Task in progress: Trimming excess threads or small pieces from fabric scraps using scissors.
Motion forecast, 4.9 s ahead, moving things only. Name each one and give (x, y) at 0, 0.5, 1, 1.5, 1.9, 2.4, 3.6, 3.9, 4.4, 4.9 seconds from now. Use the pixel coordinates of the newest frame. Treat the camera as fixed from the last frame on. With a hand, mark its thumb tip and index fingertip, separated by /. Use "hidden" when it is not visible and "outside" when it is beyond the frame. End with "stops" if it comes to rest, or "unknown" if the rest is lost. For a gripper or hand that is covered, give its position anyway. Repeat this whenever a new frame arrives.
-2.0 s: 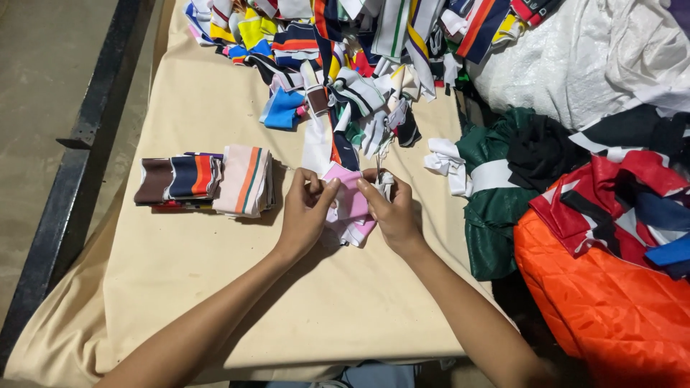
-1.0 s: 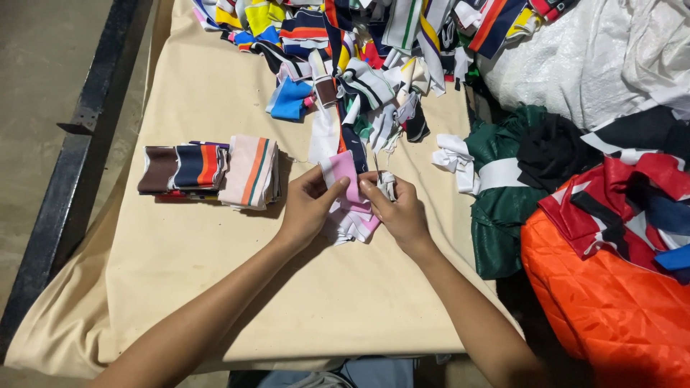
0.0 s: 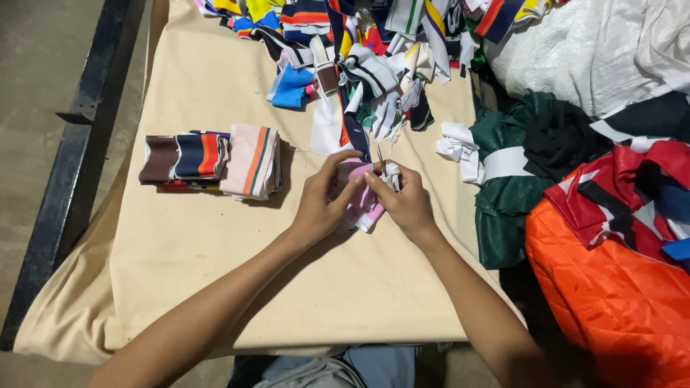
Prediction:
pink and white fabric strip: (357, 184) (355, 183) (347, 174) (342, 172) (344, 173) (345, 171) (347, 173) stops
thread snips with white-wrapped handle: (388, 170) (386, 172) (383, 174) (372, 184) (372, 185) (375, 182) stops
left hand: (359, 181)/(357, 155) (367, 184)/(367, 157) (348, 164)/(342, 145) (351, 172)/(335, 141) (351, 174)/(335, 142) (350, 174)/(334, 143) (354, 176)/(337, 143) (357, 179)/(340, 146) (358, 180)/(341, 148) (359, 183)/(344, 151)
right hand: (368, 176)/(368, 177) (365, 176)/(367, 178) (373, 170)/(361, 175) (366, 181)/(351, 172) (370, 183)/(354, 183) (371, 177)/(361, 209) (370, 179)/(355, 189) (372, 174)/(362, 206) (367, 177)/(363, 208) (373, 180)/(360, 185)

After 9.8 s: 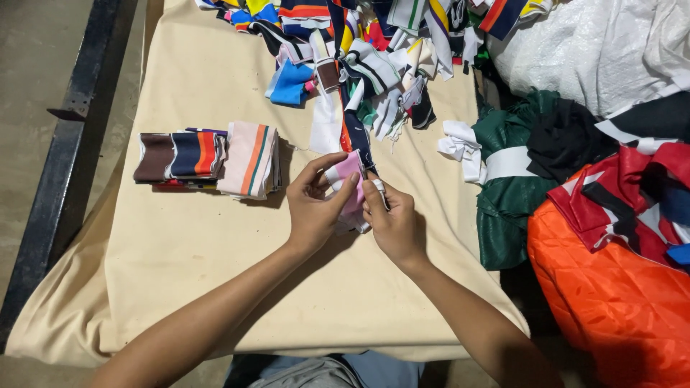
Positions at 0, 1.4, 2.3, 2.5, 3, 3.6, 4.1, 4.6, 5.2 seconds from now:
left hand: (357, 176)/(341, 151) (361, 179)/(346, 154) (366, 183)/(354, 157) (367, 184)/(354, 158) (367, 185)/(355, 158) (366, 185)/(353, 158) (366, 185)/(354, 159) (369, 186)/(358, 158) (369, 188)/(360, 161)
right hand: (370, 182)/(357, 180) (373, 184)/(362, 180) (378, 181)/(365, 177) (377, 182)/(364, 180) (377, 179)/(363, 194) (376, 183)/(364, 180) (378, 183)/(365, 181) (378, 183)/(370, 177) (383, 187)/(373, 182)

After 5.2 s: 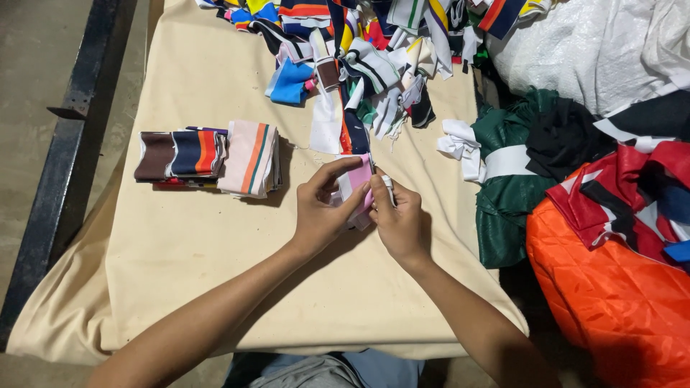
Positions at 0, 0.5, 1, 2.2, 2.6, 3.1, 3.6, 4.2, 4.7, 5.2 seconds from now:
pink and white fabric strip: (357, 182) (357, 183) (357, 182) (359, 179) (361, 188) (354, 190) (345, 178) (338, 172) (340, 176) (343, 177)
left hand: (367, 186)/(358, 158) (367, 186)/(358, 159) (368, 186)/(362, 161) (372, 193)/(358, 150) (357, 178)/(331, 175) (360, 165)/(363, 176) (349, 165)/(337, 148) (347, 164)/(332, 144) (350, 169)/(337, 144) (355, 174)/(342, 148)
right hand: (381, 184)/(371, 179) (377, 181)/(369, 177) (381, 178)/(370, 173) (382, 174)/(373, 168) (373, 176)/(376, 182) (360, 182)/(366, 190) (369, 175)/(361, 176) (369, 178)/(355, 189) (368, 180)/(358, 177) (368, 177)/(366, 207)

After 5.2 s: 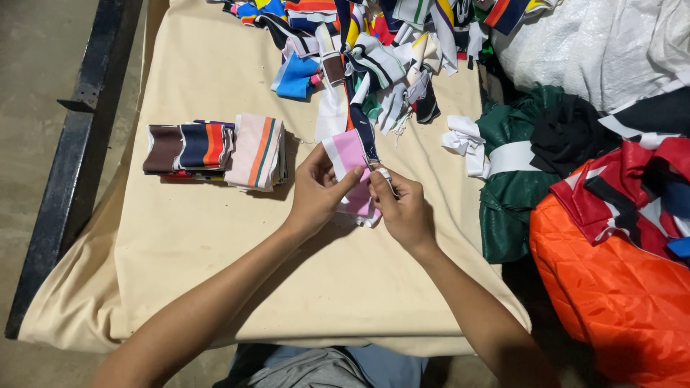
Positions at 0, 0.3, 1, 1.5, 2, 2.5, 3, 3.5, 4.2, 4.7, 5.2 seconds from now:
pink and white fabric strip: (350, 171) (349, 171) (350, 170) (350, 169) (349, 169) (349, 169) (351, 170) (351, 173) (352, 175) (369, 185) (369, 182)
thread snips with white-wrapped handle: (382, 174) (381, 174) (380, 174) (381, 174) (380, 175) (380, 174) (379, 174) (381, 175) (391, 174) (404, 172) (401, 172)
left hand: (362, 168)/(350, 143) (362, 167)/(346, 140) (363, 170)/(344, 136) (365, 168)/(344, 133) (363, 167)/(341, 131) (364, 168)/(343, 132) (364, 172)/(344, 136) (366, 168)/(349, 139) (364, 167)/(352, 144) (356, 159)/(358, 199) (371, 168)/(374, 174)
right hand: (375, 172)/(373, 201) (370, 170)/(372, 200) (370, 171)/(373, 203) (371, 172)/(376, 207) (370, 174)/(376, 208) (370, 175)/(378, 213) (370, 170)/(373, 204) (371, 173)/(371, 201) (372, 175)/(371, 169) (388, 181)/(392, 181) (382, 182)/(381, 181)

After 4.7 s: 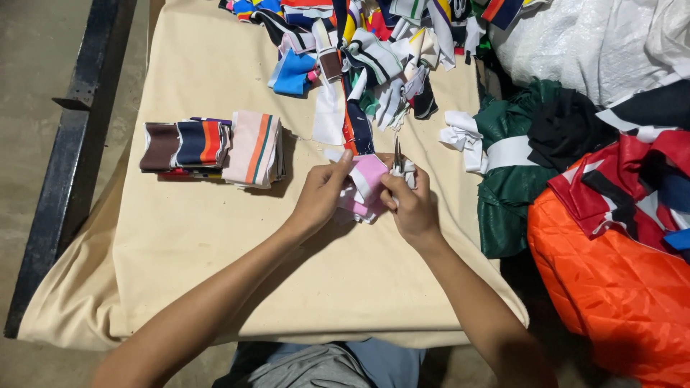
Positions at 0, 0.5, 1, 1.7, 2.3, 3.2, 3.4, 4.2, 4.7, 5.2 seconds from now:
pink and white fabric strip: (365, 179) (365, 176) (363, 177) (367, 177) (359, 180) (358, 183) (355, 187) (342, 179) stops
thread snips with white-wrapped handle: (400, 166) (397, 166) (394, 168) (399, 163) (388, 164) (382, 166) (379, 169) (366, 166) (371, 164) (378, 162)
left hand: (351, 153)/(354, 193) (367, 162)/(370, 168) (377, 167)/(370, 163) (366, 163)/(366, 148) (359, 164)/(360, 149) (362, 167)/(364, 150) (359, 171)/(361, 155) (340, 161)/(340, 141) stops
right hand: (384, 175)/(388, 175) (378, 176)/(377, 176) (379, 177)/(377, 177) (384, 167)/(384, 168) (372, 166)/(372, 167) (366, 167)/(368, 172) (363, 173)/(363, 177) (352, 166)/(353, 174) (355, 165)/(356, 166) (358, 163)/(360, 165)

